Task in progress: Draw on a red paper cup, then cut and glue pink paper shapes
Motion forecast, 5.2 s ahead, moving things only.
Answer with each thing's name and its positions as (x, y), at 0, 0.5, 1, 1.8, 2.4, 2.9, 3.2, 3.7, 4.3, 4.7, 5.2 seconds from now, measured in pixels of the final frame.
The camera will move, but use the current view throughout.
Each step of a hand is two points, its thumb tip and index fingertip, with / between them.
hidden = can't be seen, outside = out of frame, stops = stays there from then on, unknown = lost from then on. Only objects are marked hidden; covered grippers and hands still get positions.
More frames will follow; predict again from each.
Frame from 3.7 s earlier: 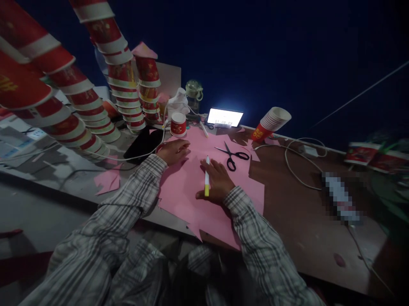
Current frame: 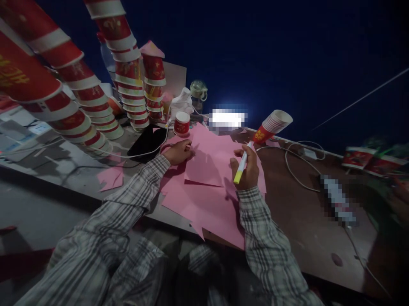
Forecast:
white marker with yellow end: (242, 165) (212, 178) (210, 183) (219, 177) (215, 181) (213, 180) (212, 179) (212, 180) (215, 179) (216, 177) (217, 176)
large pink paper sheet: (216, 158) (225, 163) (226, 165) (226, 169) stops
thin tape roll ring: hidden hidden hidden hidden hidden (174, 153) (175, 152) (180, 129) (198, 167) (197, 168) (201, 169)
left hand: (195, 154)/(192, 150) (194, 150)/(194, 139) (199, 155)/(199, 153) (193, 163)/(198, 162) (194, 160)/(197, 156) (177, 164)/(180, 147) (177, 159)/(181, 142) (187, 139)/(182, 118) (201, 179)/(207, 152) (193, 182)/(202, 154) (196, 182)/(205, 154)
right hand: (231, 159)/(241, 146) (205, 179)/(202, 165) (207, 186)/(203, 171) (211, 175)/(209, 164) (210, 181)/(207, 169) (208, 181)/(205, 167) (208, 181)/(205, 166) (208, 181)/(204, 166) (210, 179)/(207, 164) stops

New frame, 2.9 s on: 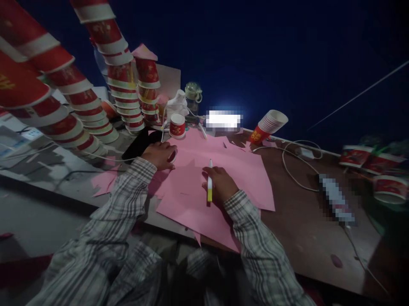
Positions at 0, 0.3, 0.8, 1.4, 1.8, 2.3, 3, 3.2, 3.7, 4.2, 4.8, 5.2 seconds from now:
white marker with yellow end: (210, 182) (208, 181) (209, 182) (211, 181) (213, 179) (213, 178) (200, 175) (201, 176) (205, 179) (215, 174) (213, 176) (212, 178)
thin tape roll ring: (170, 156) (171, 155) (174, 131) (194, 170) (193, 170) (197, 172) (193, 172) (194, 172) (198, 175) (200, 177) (200, 177) (202, 183)
left hand: (173, 166)/(176, 149) (173, 162)/(177, 144) (181, 142)/(176, 120) (197, 182)/(203, 154) (189, 184)/(197, 156) (192, 185)/(201, 156) (184, 168)/(193, 155) (186, 162)/(195, 155) (184, 161)/(195, 155) (187, 160)/(195, 155) (188, 161)/(196, 155) (199, 168)/(204, 167)
right hand: (204, 184)/(201, 170) (204, 184)/(201, 168) (204, 184)/(201, 168) (207, 182)/(203, 166) (208, 180)/(204, 166) (208, 179)/(205, 163) (189, 183)/(194, 161) (191, 183)/(194, 162) (198, 188)/(196, 167) (200, 183)/(207, 160) (204, 178)/(206, 164) (207, 172)/(204, 165)

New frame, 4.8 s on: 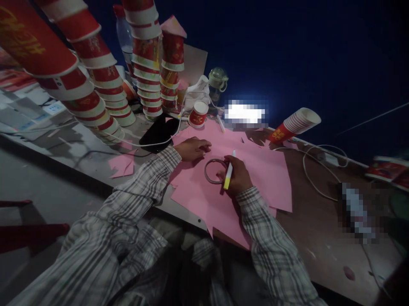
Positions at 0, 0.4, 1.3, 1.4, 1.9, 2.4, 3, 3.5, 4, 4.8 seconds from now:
white marker with yellow end: (229, 171) (229, 173) (228, 171) (232, 169) (239, 170) (233, 174) (231, 172) (244, 172) (250, 171) (251, 168)
thin tape roll ring: (215, 171) (218, 177) (218, 171) (218, 171) (223, 173) (218, 177) (220, 171) (225, 171) (225, 175) (230, 170)
left hand: (204, 153)/(213, 147) (216, 161)/(221, 160) (221, 155)/(220, 156) (220, 152)/(219, 154) (219, 147)/(226, 139) (218, 162)/(219, 165) (221, 157)/(220, 159) (200, 138)/(212, 134) (198, 130)/(201, 128) (186, 119)/(190, 115)
right hand: (219, 172)/(223, 158) (225, 166)/(222, 159) (224, 165)/(221, 159) (229, 162)/(227, 156) (232, 161)/(231, 156) (224, 165)/(222, 159) (225, 163)/(222, 158) (236, 162)/(239, 156) (232, 162)/(237, 157) (237, 161)/(246, 156)

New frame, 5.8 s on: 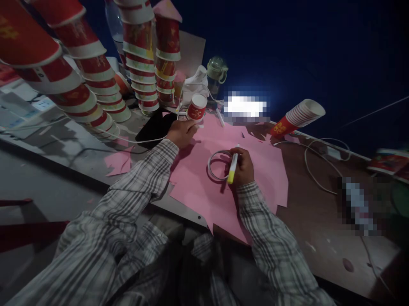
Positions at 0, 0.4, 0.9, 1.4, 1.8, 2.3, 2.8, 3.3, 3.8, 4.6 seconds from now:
white marker with yellow end: (234, 165) (223, 160) (248, 161) (264, 165) (265, 164) (265, 161) (266, 159) (265, 160) (250, 160) (228, 168)
left hand: (195, 127)/(196, 132) (193, 125)/(198, 126) (196, 127)/(196, 128) (208, 135)/(203, 140) (197, 124)/(202, 123) (206, 129)/(207, 130) (211, 143)/(211, 145) (208, 137)/(214, 136) (210, 178)/(225, 156) (204, 162)/(214, 142)
right hand: (229, 157)/(231, 151) (225, 160)/(228, 150) (243, 158)/(255, 155) (254, 159)/(252, 158) (253, 158)/(252, 157) unknown

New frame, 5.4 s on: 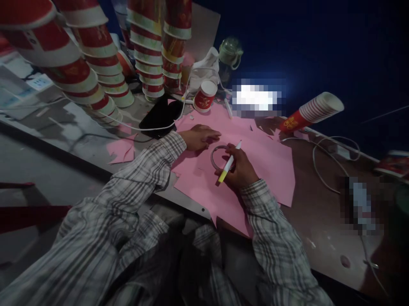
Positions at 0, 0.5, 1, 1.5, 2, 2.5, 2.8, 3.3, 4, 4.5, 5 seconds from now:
white marker with yellow end: (229, 163) (227, 164) (228, 163) (224, 164) (220, 164) (220, 163) (221, 163) stops
thin tape roll ring: (222, 158) (220, 160) (218, 159) (212, 160) (209, 159) (208, 159) (209, 159) (208, 159) (209, 159) (211, 160) (214, 160)
left hand: (207, 145)/(220, 135) (208, 143)/(220, 134) (208, 146)/(218, 131) (206, 146)/(218, 132) (206, 146)/(218, 132) (207, 145)/(219, 133) (207, 146)/(218, 132) (206, 146)/(219, 132) (207, 146)/(219, 132) (215, 147)/(224, 133) (208, 170)/(224, 148)
right hand: (214, 173)/(223, 150) (213, 173)/(221, 151) (214, 173)/(222, 150) (210, 174)/(217, 152) (207, 172)/(213, 150) (206, 172)/(212, 149) (206, 173)/(213, 149) (208, 174)/(218, 148) (210, 173)/(217, 152) stops

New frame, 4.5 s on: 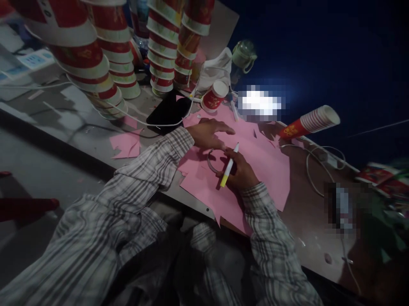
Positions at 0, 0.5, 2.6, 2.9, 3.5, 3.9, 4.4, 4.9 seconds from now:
white marker with yellow end: (229, 166) (229, 166) (253, 157) (256, 159) (247, 186) (231, 200) (217, 203) (211, 192)
large pink paper sheet: (242, 162) (242, 162) (242, 162) (242, 162) (242, 162) (242, 162) (258, 154) (236, 165)
left hand: (223, 148)/(232, 135) (215, 171)/(231, 150) (215, 168)/(229, 147) stops
right hand: (215, 174)/(223, 152) (214, 174)/(221, 153) (244, 151)/(241, 152) (246, 154)/(242, 155) (239, 175)/(238, 174) (227, 187)/(225, 186) (210, 192)/(210, 185) (203, 182)/(201, 175)

